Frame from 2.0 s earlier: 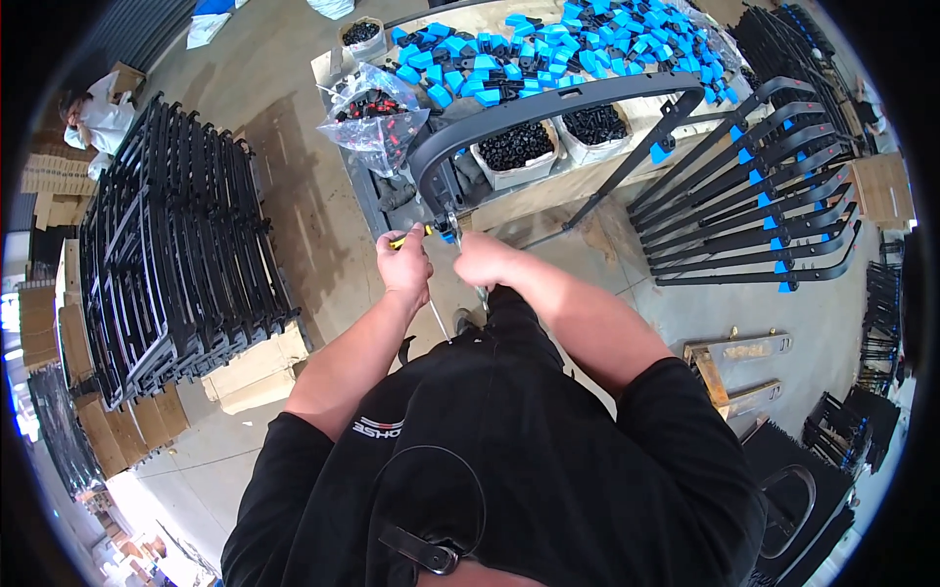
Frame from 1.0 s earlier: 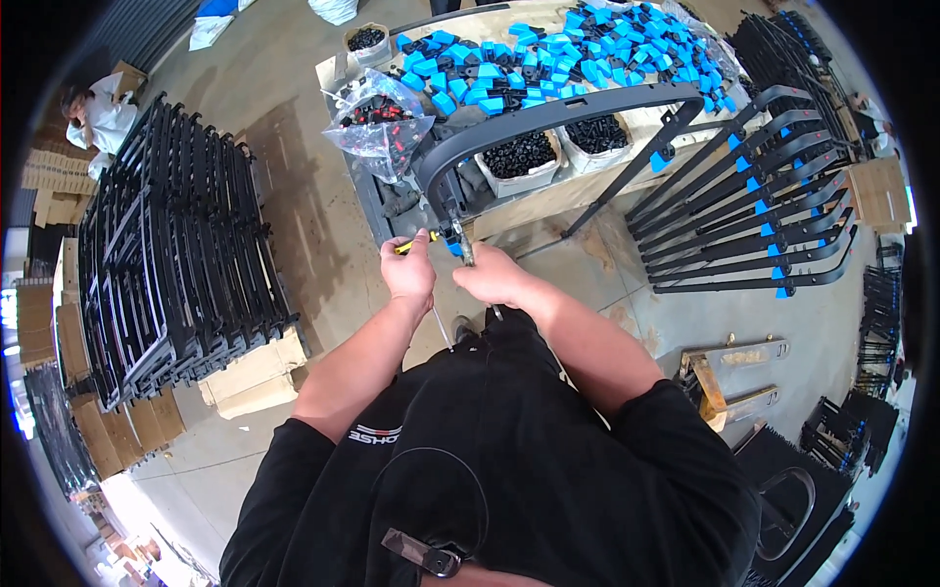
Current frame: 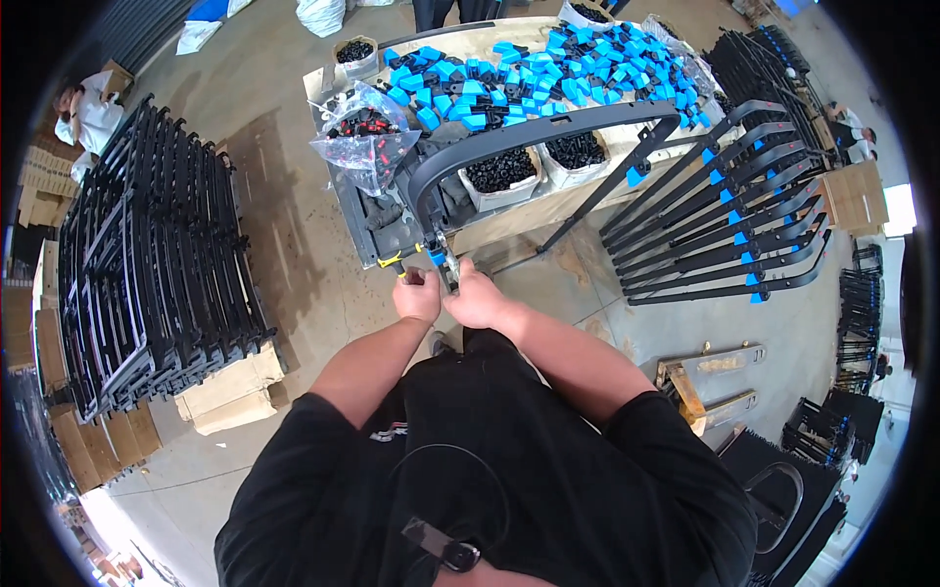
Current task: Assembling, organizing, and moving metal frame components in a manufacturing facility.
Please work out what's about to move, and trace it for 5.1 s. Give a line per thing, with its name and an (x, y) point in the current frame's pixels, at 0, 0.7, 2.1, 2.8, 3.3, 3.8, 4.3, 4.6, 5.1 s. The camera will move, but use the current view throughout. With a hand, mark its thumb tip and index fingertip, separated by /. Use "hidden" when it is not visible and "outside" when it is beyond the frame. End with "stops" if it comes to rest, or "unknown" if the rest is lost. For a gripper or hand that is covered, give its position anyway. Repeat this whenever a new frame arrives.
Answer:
yellow and black T-handle hex key: (399, 266) (393, 266) (653, 193) (629, 171) (631, 173) (646, 170) stops
silver ratchet wrench: (452, 271) (525, 240) (593, 187) (615, 217) (610, 191) (623, 222) (629, 192) (639, 202) (622, 219)
left hand: (433, 274)/(427, 281) (412, 264)/(416, 277) (630, 186)/(619, 186) (645, 187)/(635, 184) (646, 188)/(640, 196) (640, 204)/(633, 205) (642, 182)/(644, 188) (644, 190)/(639, 198) (645, 201)/(640, 205)
right hand: (450, 297)/(465, 273) (522, 257)/(523, 257) (659, 198)/(654, 191) (647, 159)/(638, 162) (645, 159)/(635, 167) stops

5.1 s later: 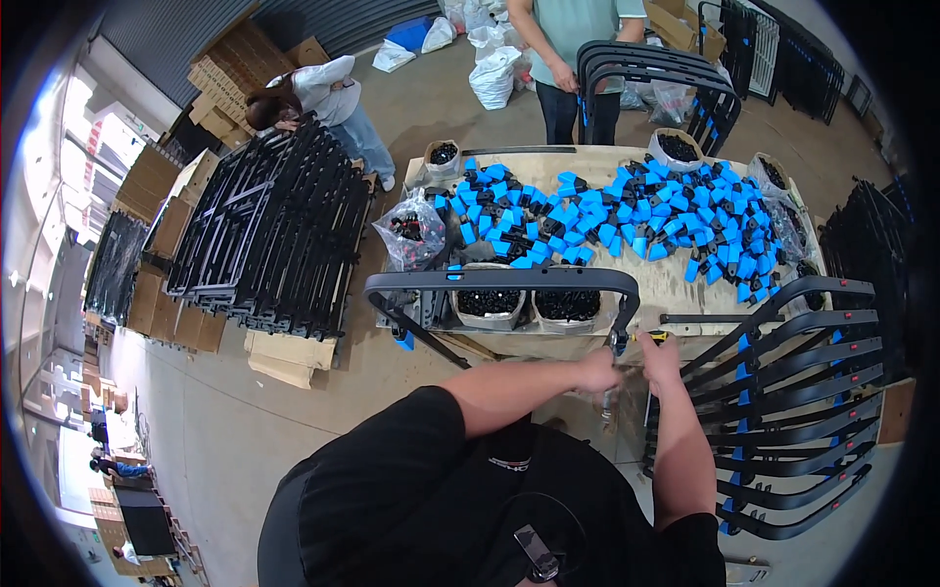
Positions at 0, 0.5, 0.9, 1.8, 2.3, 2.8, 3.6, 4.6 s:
black U-shaped metal frame with blue latches: (499, 277) (499, 277) (499, 277) (499, 277) (499, 277) (499, 277) (523, 288) (511, 293)
yellow and black T-handle hex key: (656, 340) (664, 348) (657, 345) (653, 346) (687, 351) (550, 315) (522, 311) (522, 311)
silver ratchet wrench: (608, 384) (618, 388) (616, 375) (611, 361) (504, 304) (478, 319) stops
left hand: (625, 375)/(622, 378) (623, 376)/(613, 372) (627, 369)/(617, 367) (619, 374)/(603, 358) (513, 332)/(502, 316) (475, 350)/(463, 328) (425, 329)/(418, 329) (416, 329)/(410, 340)
right hand: (642, 335)/(651, 338) (646, 335)/(653, 339) (641, 336)/(651, 337) (638, 372)/(644, 377) (670, 361)/(666, 364) (538, 331)/(536, 342) (619, 339)/(641, 342) (625, 338)/(625, 357)

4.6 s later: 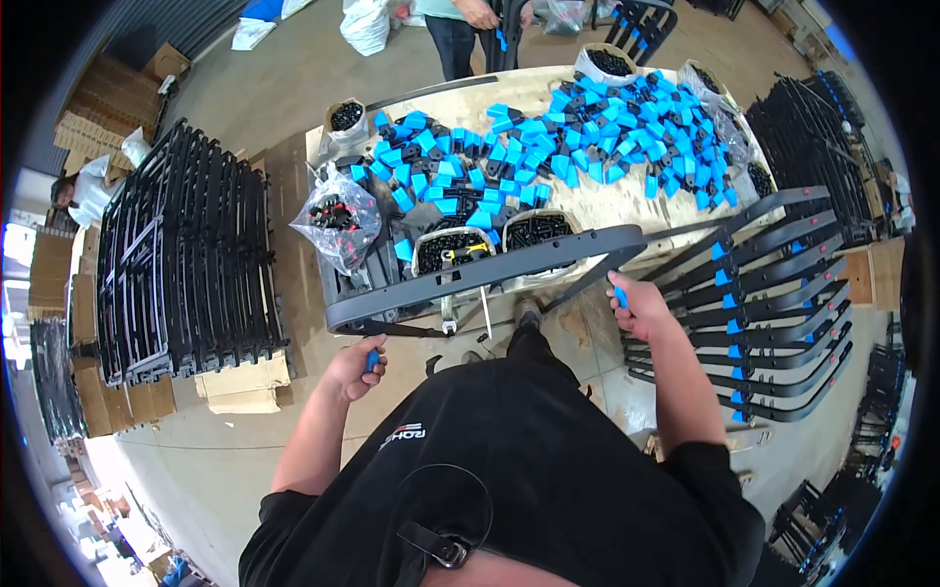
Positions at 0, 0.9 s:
left hand: (382, 335)/(379, 348) (386, 333)/(376, 328)
right hand: (609, 274)/(611, 292) (584, 284)/(600, 280)

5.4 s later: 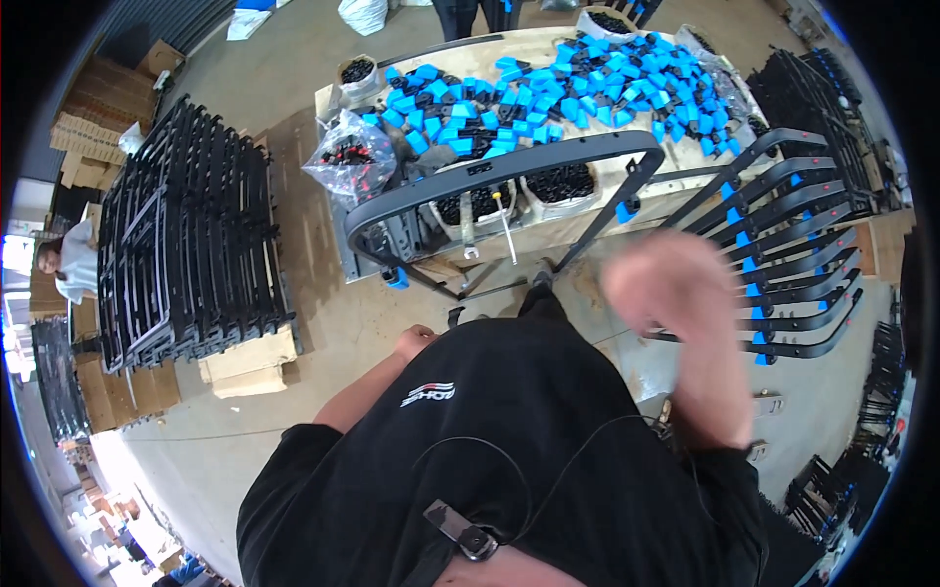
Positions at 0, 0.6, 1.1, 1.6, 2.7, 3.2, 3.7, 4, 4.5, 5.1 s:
black U-shaped metal frame with blue latches: (499, 169) (499, 169) (499, 169) (499, 169) (499, 169) (499, 169) (499, 169) (499, 169) (499, 169) (531, 169)
yellow and black T-handle hex key: (501, 208) (501, 208) (704, 263) (721, 243) (680, 201) (676, 199) (661, 200) (672, 208) (532, 202) (494, 186)
silver ratchet wrench: (467, 226) (491, 226) (661, 243) (689, 237) (698, 252) (648, 229) (601, 237) (504, 207) (497, 218) (497, 218)
left hand: (440, 338)/(431, 338) (483, 234)/(488, 240) (579, 255)/(579, 252) (609, 236)/(604, 242) (643, 245)/(636, 246) (621, 244)/(596, 236) (582, 253)/(570, 257) (507, 232)/(486, 224) (487, 294)/(477, 286) (415, 219)/(392, 195)
right hand: (677, 269)/(663, 290) (561, 264)/(550, 264) (638, 255)/(645, 257) (669, 237)/(670, 243) (652, 194)/(644, 217) (655, 193)/(642, 214) (652, 191)/(639, 208) (674, 198)/(661, 203) (529, 196)/(527, 212) (640, 222)/(662, 217)

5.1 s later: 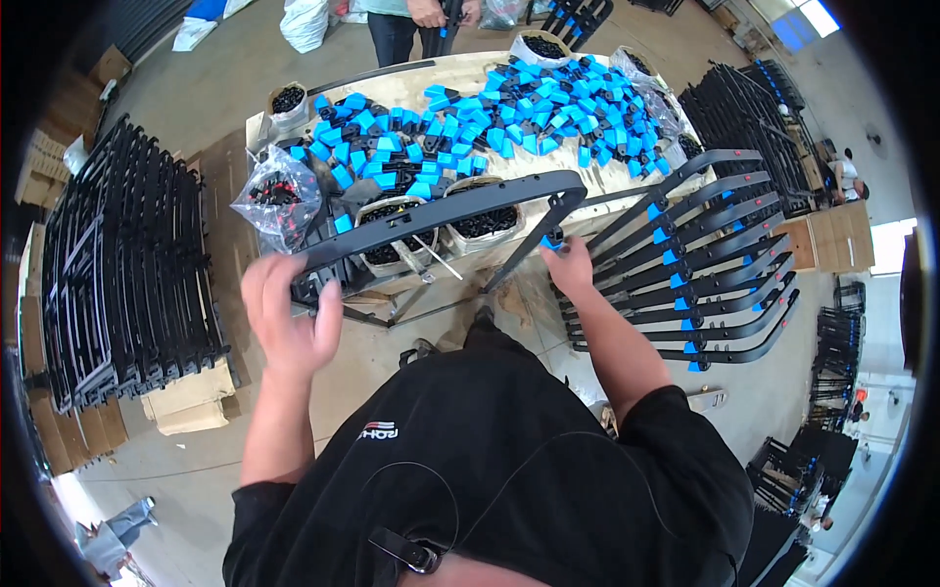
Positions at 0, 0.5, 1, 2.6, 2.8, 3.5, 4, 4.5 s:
black U-shaped metal frame with blue latches: (438, 213) (461, 211) (466, 217) (396, 246) (400, 246) (395, 252) (398, 269) (398, 269)
left hand: (327, 284)/(304, 264) (375, 252)/(349, 226) (365, 255)/(345, 230) (332, 315)/(319, 316) (338, 333)/(330, 346) (339, 318)/(323, 309) (270, 205)/(265, 195) (280, 198)/(276, 194)
right hand: (550, 246)/(572, 238) (539, 255)/(550, 255) (547, 239)/(552, 257) (405, 179)/(413, 175) (409, 175)/(418, 171) (408, 172)/(417, 171) (405, 178)/(412, 177) (404, 181)/(410, 177)

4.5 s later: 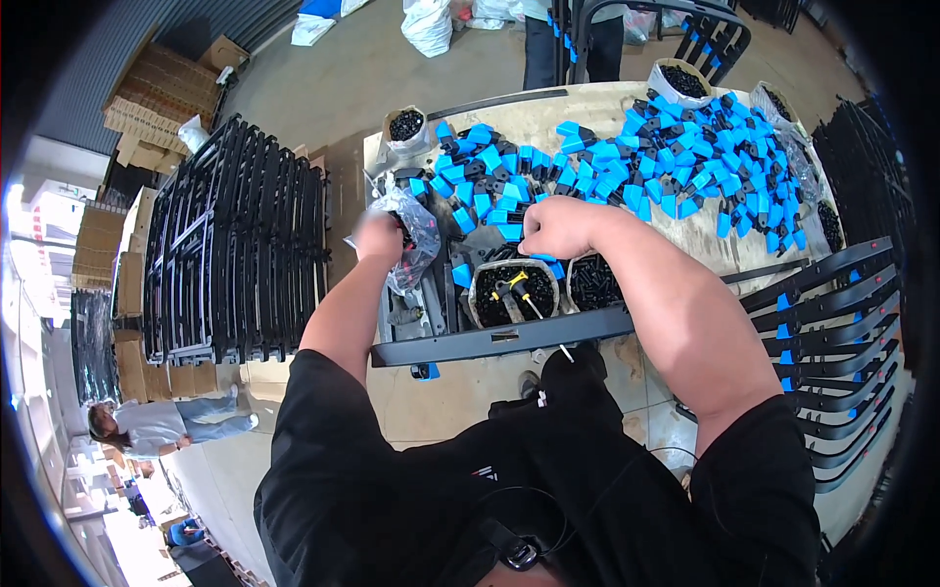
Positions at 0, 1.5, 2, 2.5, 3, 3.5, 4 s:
black U-shaped metal frame with blue latches: (514, 338) (513, 307) (517, 298) (510, 290) (537, 389) (688, 475) (739, 505)
small red and black plastic insert: (394, 227) (501, 331) (504, 331) (483, 322) (512, 427) (691, 546) (746, 563)
yellow pallet jack: (764, 525) (764, 525) (764, 525) (764, 525) (764, 525) (764, 525) outside
left hand: (398, 231)/(395, 225) (494, 354)/(501, 318) (490, 359)/(502, 318) (413, 350)/(402, 342) (452, 419)/(442, 417) (660, 572)/(659, 565) (728, 571)/(732, 570)
right hand: (526, 254)/(535, 244) (519, 237)/(530, 226) (520, 232)/(540, 231) (515, 241)/(525, 230) (630, 479)/(648, 455) outside unknown

